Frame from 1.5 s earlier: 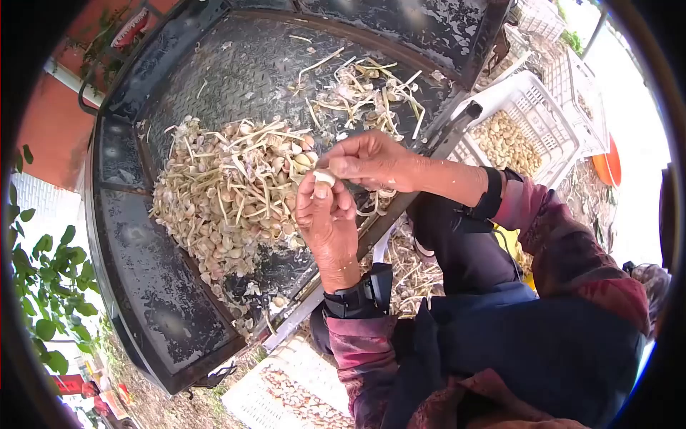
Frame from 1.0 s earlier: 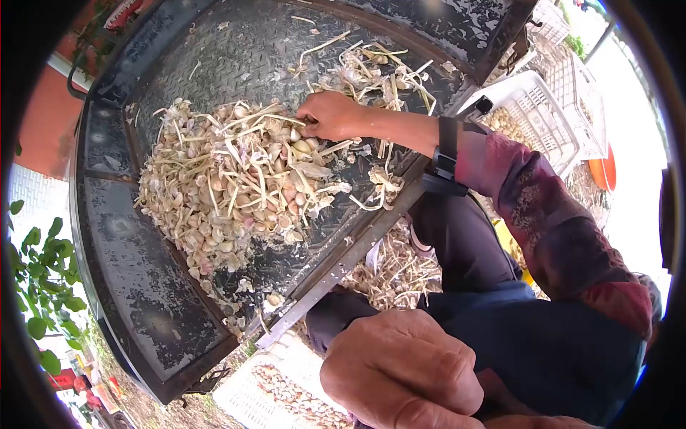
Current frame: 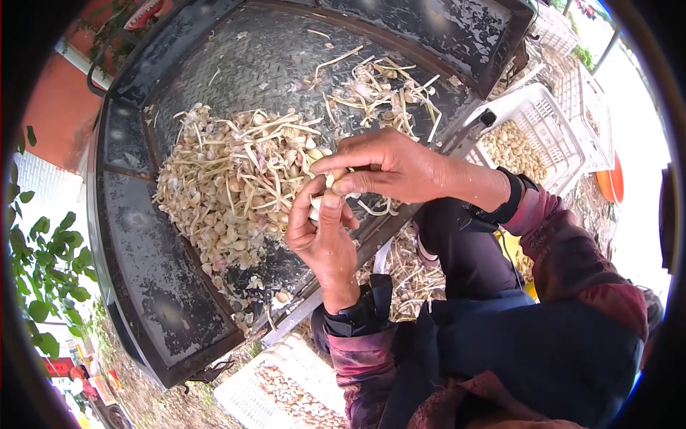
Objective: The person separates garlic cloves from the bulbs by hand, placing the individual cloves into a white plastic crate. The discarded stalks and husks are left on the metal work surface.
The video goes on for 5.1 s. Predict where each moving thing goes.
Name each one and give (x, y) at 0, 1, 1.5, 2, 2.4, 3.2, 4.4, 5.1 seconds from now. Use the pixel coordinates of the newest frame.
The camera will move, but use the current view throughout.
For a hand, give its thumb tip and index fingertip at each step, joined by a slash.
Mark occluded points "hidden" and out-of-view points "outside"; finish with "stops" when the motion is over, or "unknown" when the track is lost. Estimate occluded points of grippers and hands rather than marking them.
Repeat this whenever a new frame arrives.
handful of garlic cloves: (318, 208) (334, 199) (341, 194) (332, 202) (327, 201) (321, 198) (324, 203) (334, 201)
white garlic clove: hidden hidden hidden hidden hidden hidden (317, 146) (329, 156)
left hand: (328, 192)/(320, 178) (419, 341)/(405, 324) (319, 177)/(334, 170) (302, 187)/(313, 177) (306, 185)/(310, 178) (322, 175)/(326, 173) (301, 185)/(308, 182) (317, 176)/(325, 180)
right hand: (341, 193)/(315, 168) (444, 353)/(481, 357) (339, 174)/(326, 168) (326, 151)/(323, 140) (334, 160)/(332, 147) (326, 166)/(336, 172) (325, 148)/(322, 147) (334, 151)/(333, 156)

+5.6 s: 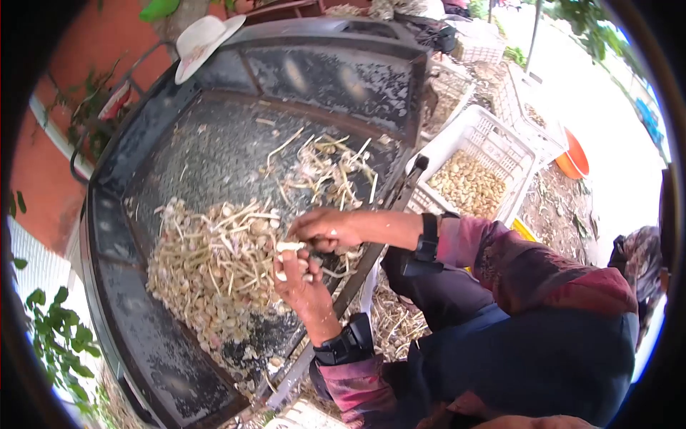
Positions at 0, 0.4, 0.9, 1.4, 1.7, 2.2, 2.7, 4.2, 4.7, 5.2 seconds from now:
handful of garlic cloves: (294, 268) (299, 270) (288, 267) (308, 268) (309, 270) (323, 329) outside hidden hidden hidden
white garlic clove: (289, 247) (286, 250) (310, 219) (333, 219) (443, 195) hidden hidden hidden hidden hidden
left hand: (284, 253)/(292, 253) (281, 255)/(292, 258) (291, 248)/(293, 251) (313, 247)/(305, 238) (295, 265)/(288, 243) (305, 334)/(316, 323) outside (340, 253)/(338, 251) (332, 230)/(333, 226) (337, 245)/(344, 252)
right hand: (297, 237)/(292, 240) (308, 262)/(298, 253) (301, 213)/(299, 225) (323, 206)/(327, 222) (442, 180)/(430, 188) (486, 156)/(483, 164) (618, 262)/(572, 348) (315, 168)/(305, 163) (320, 186)/(321, 183) (365, 254)/(364, 245)

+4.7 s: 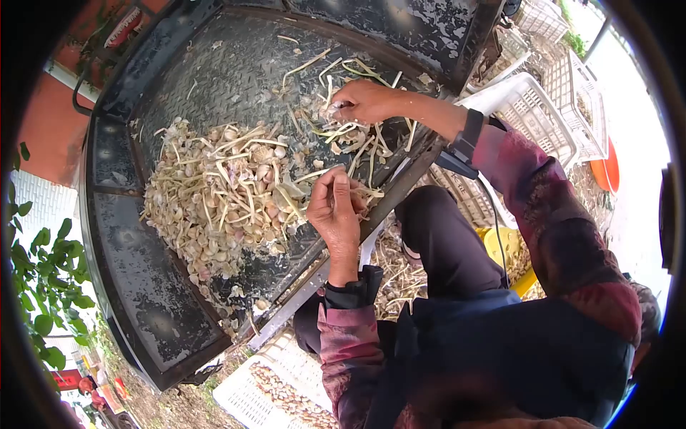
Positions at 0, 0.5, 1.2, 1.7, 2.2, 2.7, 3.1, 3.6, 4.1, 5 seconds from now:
bunch of garlic stalks and husks: (352, 123) (352, 123) (352, 123) (355, 126) (369, 221) hidden hidden hidden hidden hidden
left hand: (342, 175)/(345, 168) (345, 195)/(352, 205) (364, 200)/(383, 189) (333, 195)/(336, 190) (249, 244)/(266, 231) (228, 267)/(238, 252) (241, 249)/(254, 239) (270, 220)/(273, 214) (289, 219)/(297, 213) (279, 223)/(290, 225)
right hand: (338, 117)/(340, 113) (376, 213)/(377, 201) (338, 133)/(331, 123) (316, 93)/(304, 77) (369, 212)/(347, 199) (288, 236)/(267, 218) (318, 156)/(306, 141) (289, 202)/(284, 192) (292, 199)/(301, 197) (307, 180)/(299, 170)

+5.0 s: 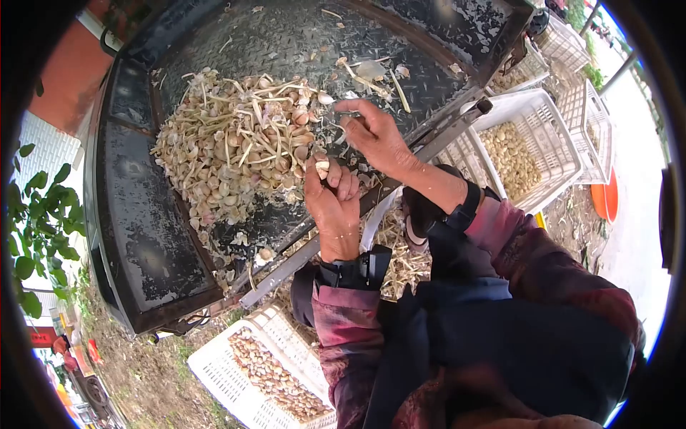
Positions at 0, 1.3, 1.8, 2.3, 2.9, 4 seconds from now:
handful of garlic cloves: (323, 167) (325, 143) (344, 144) (369, 145) hidden (373, 199)
left hand: (310, 159)/(323, 161) (324, 151)/(311, 138) (344, 143)/(341, 134) (357, 129)/(360, 132) (561, 425)/(584, 404) (358, 208)/(376, 179)
right hand: (347, 122)/(339, 114) (317, 131)/(320, 135) (344, 126)/(350, 137) (383, 106)/(381, 123) (380, 139)/(366, 144) (364, 111)/(348, 118)

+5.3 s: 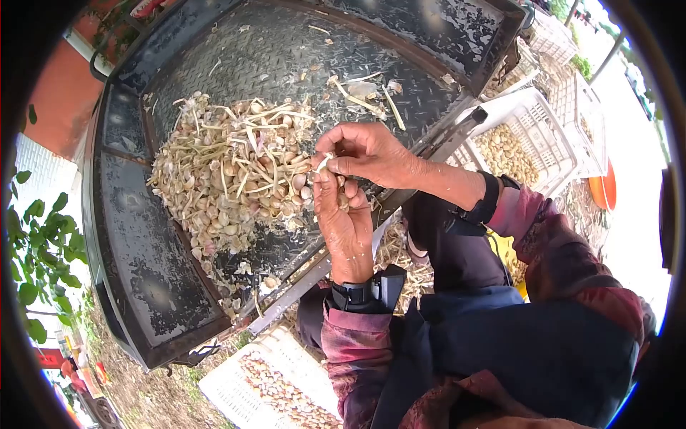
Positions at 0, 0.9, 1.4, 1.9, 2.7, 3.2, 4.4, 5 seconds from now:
handful of garlic cloves: (341, 191) (306, 207) (313, 199) (323, 192) (317, 187) (324, 186) (328, 366) (308, 253)
garlic clove: hidden (296, 121) (289, 119) (317, 135) (317, 163) (315, 171) hidden hidden
left hand: (323, 173)/(326, 165) (277, 191)/(289, 185) (285, 184)/(301, 183) (311, 173)/(311, 164) (312, 168)/(314, 166) (301, 173)/(316, 166) (293, 383)/(355, 368) (330, 396)/(365, 368)
right hand: (331, 163)/(323, 154) (311, 123)/(307, 120) (297, 127)/(295, 120) (320, 137)/(309, 131) (316, 155)/(318, 156) (323, 142)/(313, 139) (307, 89)/(301, 86) (304, 108)/(302, 105)

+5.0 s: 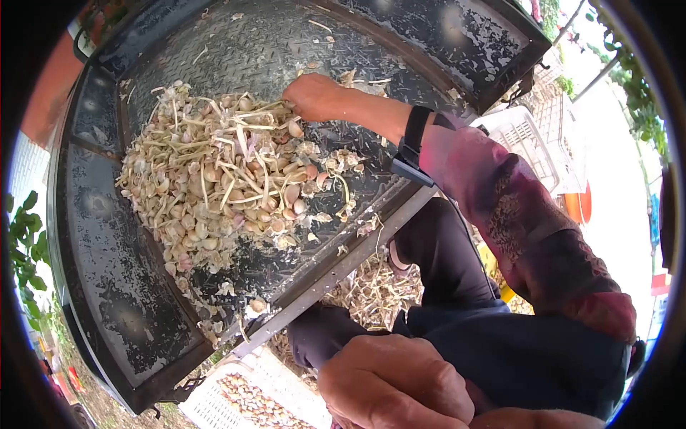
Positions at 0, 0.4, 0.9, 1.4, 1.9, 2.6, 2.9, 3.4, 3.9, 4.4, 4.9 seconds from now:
handful of garlic cloves: (350, 305) (324, 245) (331, 216) (379, 414) hidden hidden hidden (369, 245) (319, 243) (324, 230) (325, 227)
white garlic clove: hidden hidden hidden hidden hidden (409, 158) (407, 199) hidden hidden hidden hidden
left hand: outside (294, 228)/(307, 202) (322, 187)/(325, 181) outside outside (243, 367)/(241, 356) (269, 362)/(266, 347) (338, 231)/(361, 217) (304, 220)/(310, 210) (308, 211)/(309, 198) (298, 209)/(311, 195)
right hand: (301, 109)/(298, 105) (302, 93)/(295, 95) (335, 180)/(327, 182) (308, 140)/(297, 132) (297, 136)/(295, 129) (419, 146)/(396, 149) (414, 184)/(392, 192) (387, 246)/(376, 230) (358, 144)/(354, 139) (335, 180)/(328, 168) (319, 164)/(313, 156)

